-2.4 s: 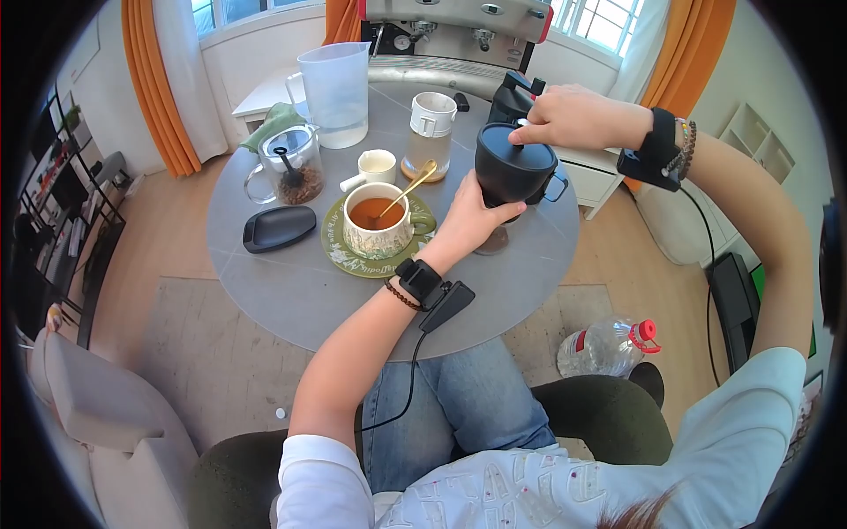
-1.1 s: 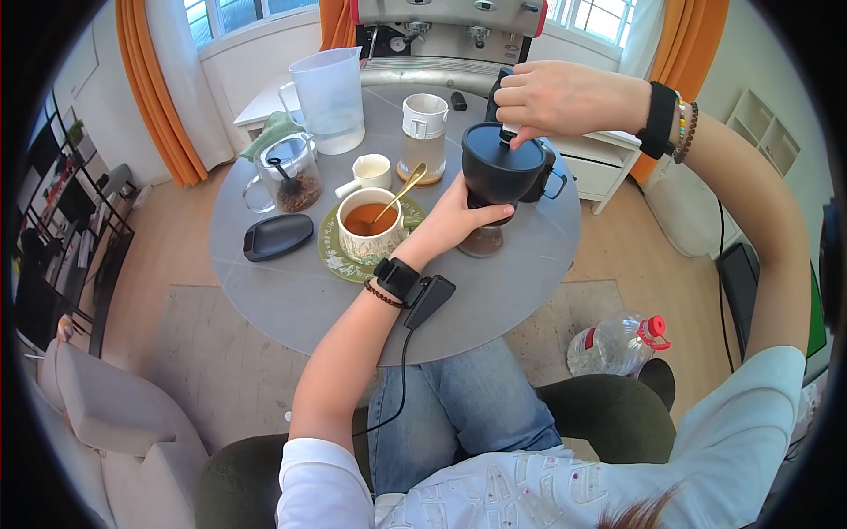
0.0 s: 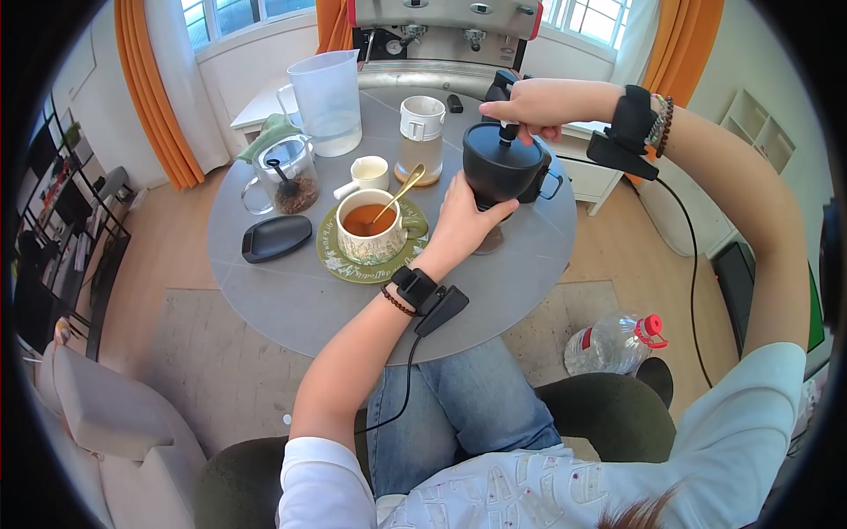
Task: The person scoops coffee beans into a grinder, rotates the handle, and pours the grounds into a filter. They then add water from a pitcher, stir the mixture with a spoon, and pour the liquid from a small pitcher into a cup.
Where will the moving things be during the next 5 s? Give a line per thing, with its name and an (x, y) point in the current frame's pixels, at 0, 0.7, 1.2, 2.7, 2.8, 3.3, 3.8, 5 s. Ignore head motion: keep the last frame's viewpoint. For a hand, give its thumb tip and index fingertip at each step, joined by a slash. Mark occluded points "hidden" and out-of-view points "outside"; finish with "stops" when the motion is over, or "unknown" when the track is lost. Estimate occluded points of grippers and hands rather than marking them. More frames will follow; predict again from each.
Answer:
right hand: (484, 108)/(534, 138) (506, 141)/(521, 115) (494, 122)/(523, 121) (479, 101)/(516, 121) (490, 98)/(501, 99) (514, 135)/(510, 104) (486, 123)/(522, 128) (483, 126)/(519, 120)

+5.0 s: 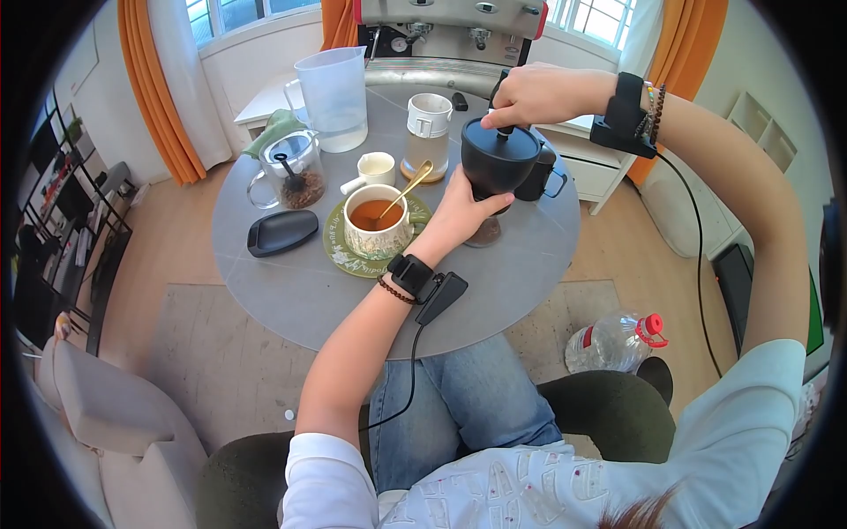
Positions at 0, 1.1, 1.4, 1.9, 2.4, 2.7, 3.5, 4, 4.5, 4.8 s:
right hand: (491, 124)/(526, 119) (518, 128)/(500, 105) (513, 138)/(523, 107) (481, 120)/(537, 138) (516, 137)/(493, 112) (522, 130)/(499, 118) (523, 125)/(493, 115) (519, 122)/(493, 114) (522, 120)/(501, 112) (497, 131)/(513, 114)

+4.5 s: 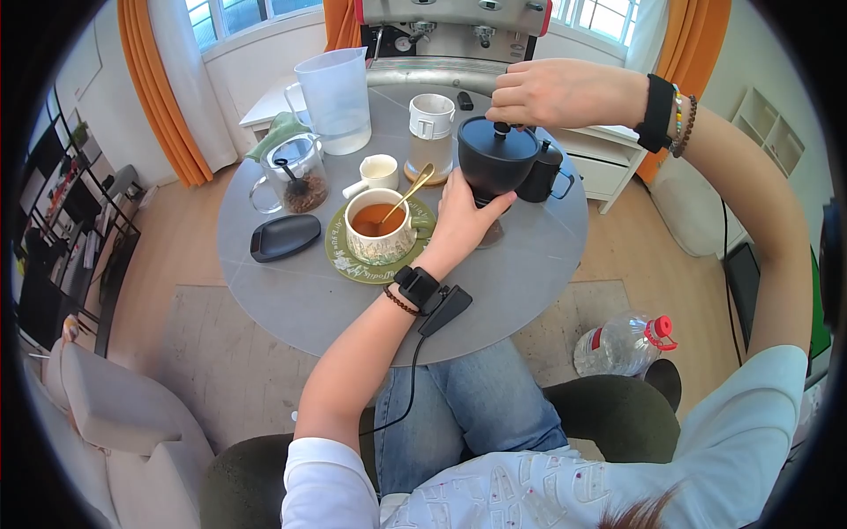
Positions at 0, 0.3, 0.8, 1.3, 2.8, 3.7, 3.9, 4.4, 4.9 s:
right hand: (525, 121)/(503, 112) (500, 132)/(516, 114) (481, 106)/(520, 134) (508, 111)/(497, 102) (513, 138)/(514, 108) (523, 113)/(496, 112) (521, 106)/(499, 106) (520, 115)/(513, 105) (519, 144)/(519, 115)

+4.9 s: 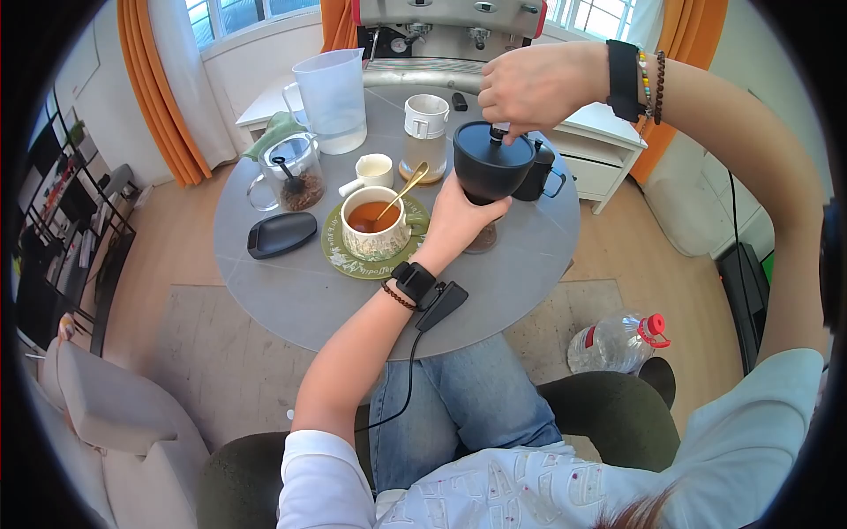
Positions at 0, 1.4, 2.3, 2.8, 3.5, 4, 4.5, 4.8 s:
left hand: (509, 202)/(482, 173) (508, 202)/(480, 170) (510, 202)/(478, 168) (511, 202)/(476, 173) (511, 202)/(464, 162) (501, 137)/(458, 98) (520, 124)/(458, 133) (504, 125)/(464, 121)
right hand: (511, 143)/(511, 115) (479, 132)/(526, 126) (504, 141)/(491, 119) (493, 137)/(525, 115) (527, 100)/(492, 72) (541, 102)/(503, 104) (477, 193)/(505, 124) (462, 199)/(484, 143)

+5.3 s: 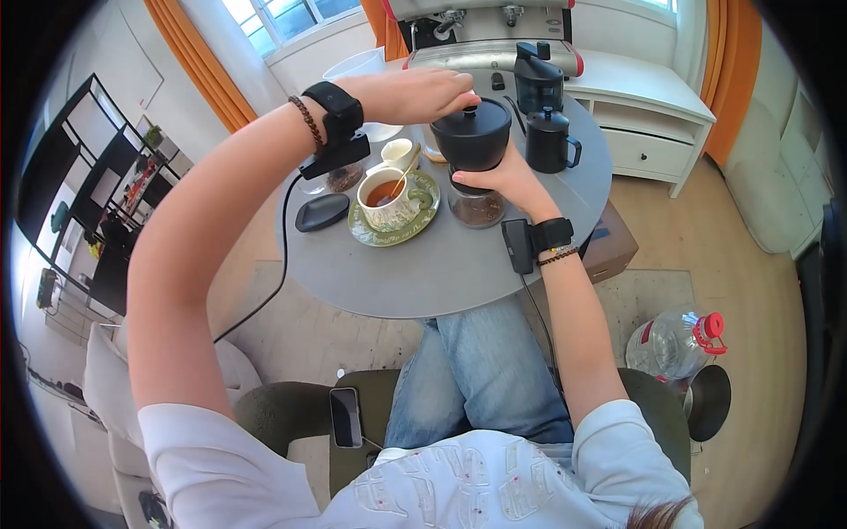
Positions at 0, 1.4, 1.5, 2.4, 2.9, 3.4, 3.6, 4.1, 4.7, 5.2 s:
black manual coffee grinder: (472, 138) (488, 131) (487, 133) (477, 129) (481, 126) (467, 138) (473, 135) (468, 137) (470, 142) (486, 156)
left hand: (477, 101)/(454, 101) (473, 76)/(457, 93) (470, 76)/(463, 83) (474, 85)/(481, 78) (470, 85)/(438, 99) (473, 97)/(441, 97) (479, 86)/(442, 97) (475, 91)/(442, 103) (479, 112)/(469, 93) (406, 112)/(415, 96)
right hand: (455, 176)/(477, 121) (446, 161)/(492, 119) (446, 162)/(493, 119) (440, 171)/(496, 123) (439, 168)/(499, 121) (451, 180)/(465, 134) (447, 169)/(466, 130) (444, 172)/(467, 130) (462, 187)/(468, 144) (468, 219)/(476, 170)

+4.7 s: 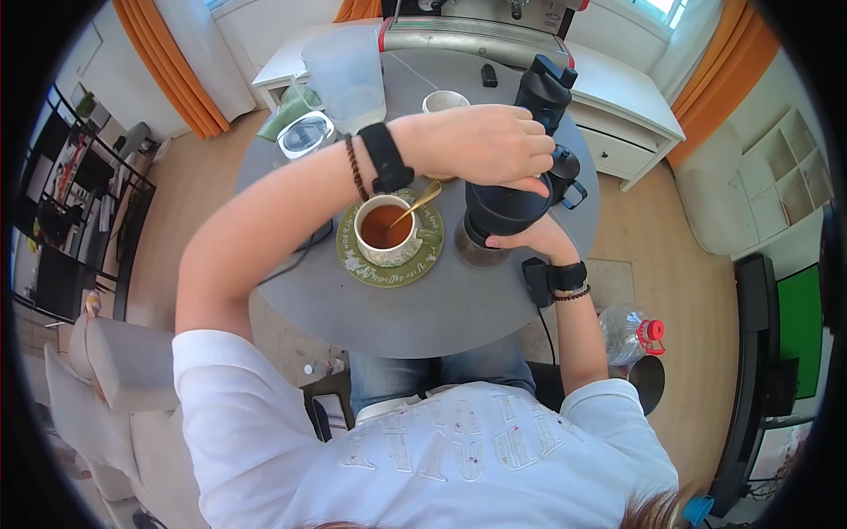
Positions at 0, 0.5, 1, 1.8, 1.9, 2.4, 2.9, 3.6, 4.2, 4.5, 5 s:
black manual coffee grinder: (506, 205) (503, 201) (522, 201) (524, 180) (525, 165) (506, 215) (487, 180) (492, 214) (443, 162) (333, 113) (315, 147)
small glass coffee grounds jar: (478, 246) (477, 245) (492, 282) hidden hidden hidden (495, 260) (489, 279) (476, 237) (512, 202) (494, 82)
left hand: (535, 191)/(525, 160) (460, 179)/(454, 137) (521, 266)/(505, 179) (536, 232)/(482, 153) (543, 215)/(489, 137) (481, 274)/(482, 165) (514, 242)/(470, 163) (451, 261)/(448, 167) (488, 224)/(469, 170) (381, 147)/(362, 108) (336, 167)/(342, 138)
right hand: (486, 246)/(486, 184) (482, 271)/(486, 209) (497, 299)/(490, 223) (460, 275)/(486, 207) (463, 253)/(491, 188) (479, 292)/(486, 218) (461, 272)/(487, 203) (471, 297)/(493, 212) (441, 254)/(489, 181) (480, 228)/(539, 172) (494, 116)/(497, 53)

